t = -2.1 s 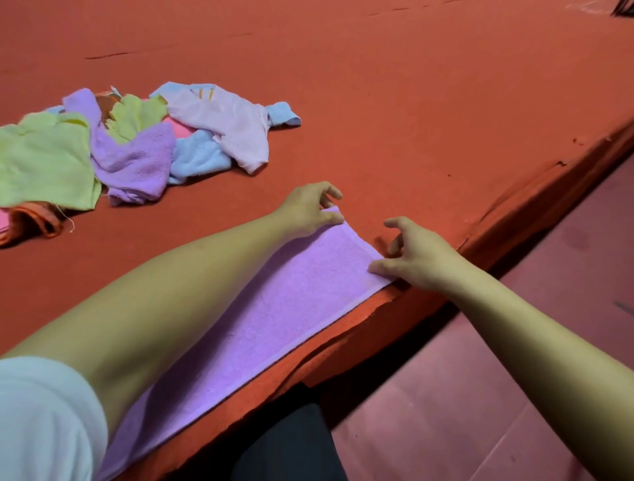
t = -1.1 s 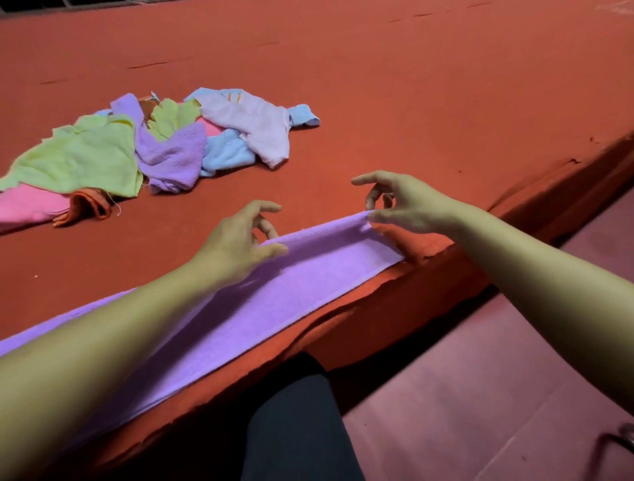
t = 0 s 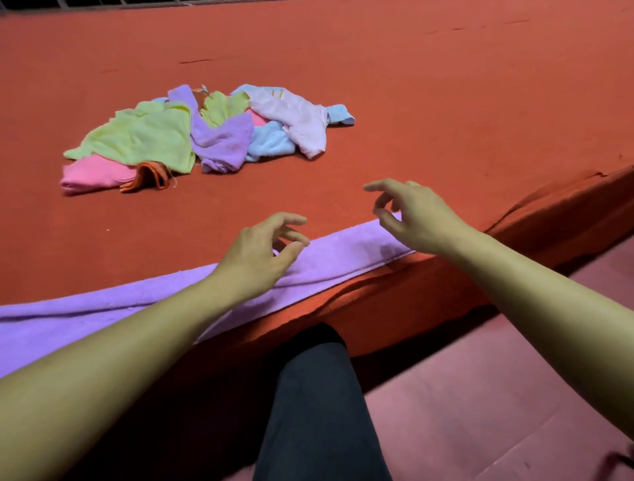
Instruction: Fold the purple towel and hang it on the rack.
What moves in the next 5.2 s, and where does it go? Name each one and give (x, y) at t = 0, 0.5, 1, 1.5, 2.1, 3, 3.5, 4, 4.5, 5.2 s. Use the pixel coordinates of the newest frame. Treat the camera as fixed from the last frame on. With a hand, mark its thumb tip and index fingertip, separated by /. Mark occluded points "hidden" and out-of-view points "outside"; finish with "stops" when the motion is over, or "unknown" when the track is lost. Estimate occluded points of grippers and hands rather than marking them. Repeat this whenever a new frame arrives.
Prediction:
purple towel: (149, 298) (161, 326) (87, 347) (61, 362) (88, 348) outside outside outside outside (133, 333)
left hand: (297, 246)/(307, 224) outside outside outside outside outside outside outside outside (116, 347)/(115, 317)
right hand: (382, 211)/(365, 188) (112, 283)/(88, 270) (25, 319)/(2, 279) (22, 312)/outside (29, 394)/outside outside outside outside outside (233, 308)/(215, 281)

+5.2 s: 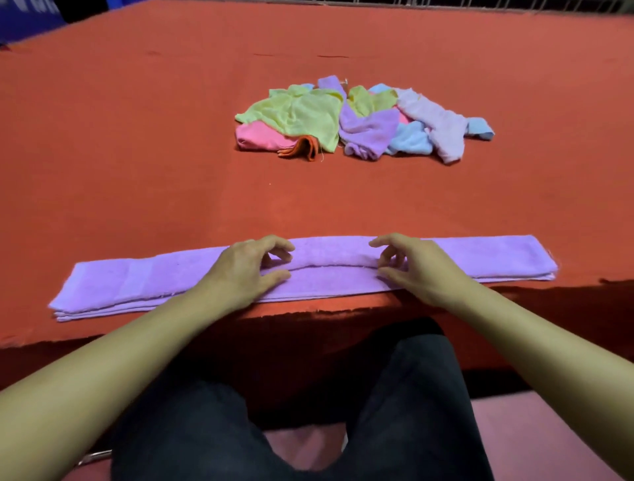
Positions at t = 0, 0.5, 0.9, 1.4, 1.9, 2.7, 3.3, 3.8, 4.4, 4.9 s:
purple towel: (322, 266) (329, 265) (335, 271) (380, 264) (361, 270) (361, 264) (361, 264) (361, 264) (465, 237) (499, 248)
left hand: (286, 276)/(292, 252) (277, 260)/(284, 242) (271, 287)/(281, 268) (218, 290)/(225, 263) (198, 281)/(207, 263) (227, 270)/(219, 234) (352, 261)/(350, 225) (427, 257)/(425, 228) (508, 239)/(518, 215) (562, 235)/(515, 204)
right hand: (380, 273)/(370, 247) (392, 259)/(380, 235) (396, 285)/(378, 260) (310, 281)/(296, 261) (292, 282)/(278, 266) (264, 269)/(268, 234) (370, 268)/(372, 236) (488, 234)/(488, 210) (524, 238)/(522, 206) (540, 212)/(523, 198)

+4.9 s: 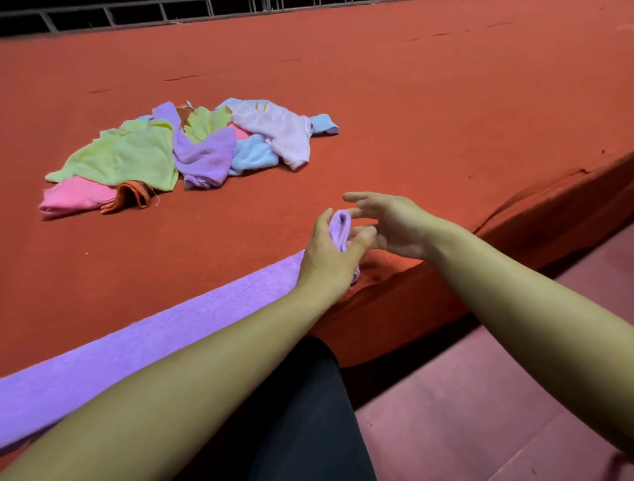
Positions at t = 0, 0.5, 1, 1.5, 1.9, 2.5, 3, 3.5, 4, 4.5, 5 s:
purple towel: (173, 335) (97, 360) outside outside outside outside outside outside outside outside hidden
left hand: (370, 231)/(333, 207) (311, 240)/(287, 197) (113, 300)/(46, 256) outside outside outside outside (69, 353)/(78, 317) (144, 325)/(142, 293) outside unknown
right hand: (355, 210)/(341, 199) (310, 220)/(300, 191) (90, 270)/(73, 233) outside outside outside (21, 401)/(38, 342) (92, 335)/(89, 300) (168, 317)/(138, 287) outside unknown

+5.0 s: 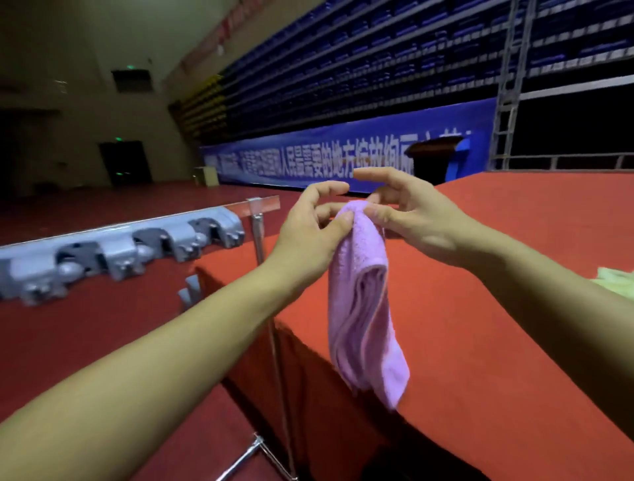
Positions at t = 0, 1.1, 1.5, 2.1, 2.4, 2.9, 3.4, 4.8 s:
purple towel: (362, 303) (247, 296) (262, 340) hidden hidden hidden hidden hidden
purple towel: outside outside outside outside outside outside outside (593, 437)
left hand: (352, 217)/(350, 193) (231, 238)/(230, 214) (241, 200)/(256, 186) (534, 299)/(542, 279) (599, 339)/(608, 321) outside outside (508, 361)/(523, 344)
right hand: (363, 211)/(353, 178) (240, 227)/(244, 205) (272, 221)/(273, 197) (584, 316)/(581, 294) outside outside outside (626, 444)/(617, 397)

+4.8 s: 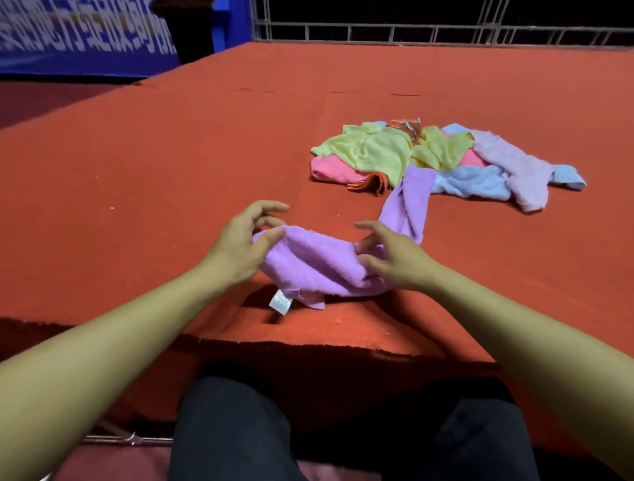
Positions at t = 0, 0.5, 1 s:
purple towel: (347, 263) (330, 253) (324, 218)
left hand: (278, 231)/(286, 209) (297, 196)/(303, 172) (255, 165)/(263, 138)
right hand: (364, 258)/(357, 226) (319, 230)/(325, 192) (372, 198)/(355, 165)

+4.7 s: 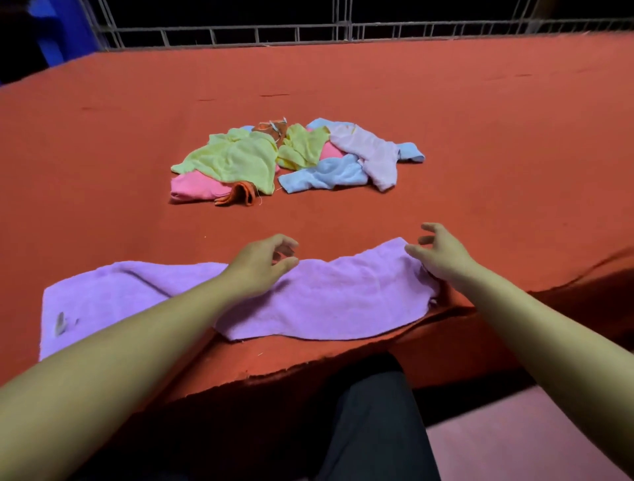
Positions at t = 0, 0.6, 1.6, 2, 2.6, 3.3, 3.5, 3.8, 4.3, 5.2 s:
purple towel: (263, 303) (296, 306) (320, 291) (336, 278) (289, 265) (279, 266) (280, 266) (281, 264) (297, 268) (338, 285)
left hand: (295, 260)/(297, 246) (358, 252)/(360, 232) (390, 204)/(396, 179) (413, 197)/(417, 173) (429, 279)/(434, 248) (429, 236)/(421, 215) (426, 234)/(417, 214) (431, 232)/(420, 212) (450, 259)/(446, 243) (409, 220)/(410, 209)
right hand: (406, 247)/(423, 225) (405, 243)/(409, 217) (407, 246)/(400, 225) (435, 243)/(440, 219) (443, 262)/(443, 244) (451, 246)/(451, 225) (447, 281)/(437, 248) (443, 270)/(442, 235) (474, 270)/(477, 240) (439, 271)/(449, 247)

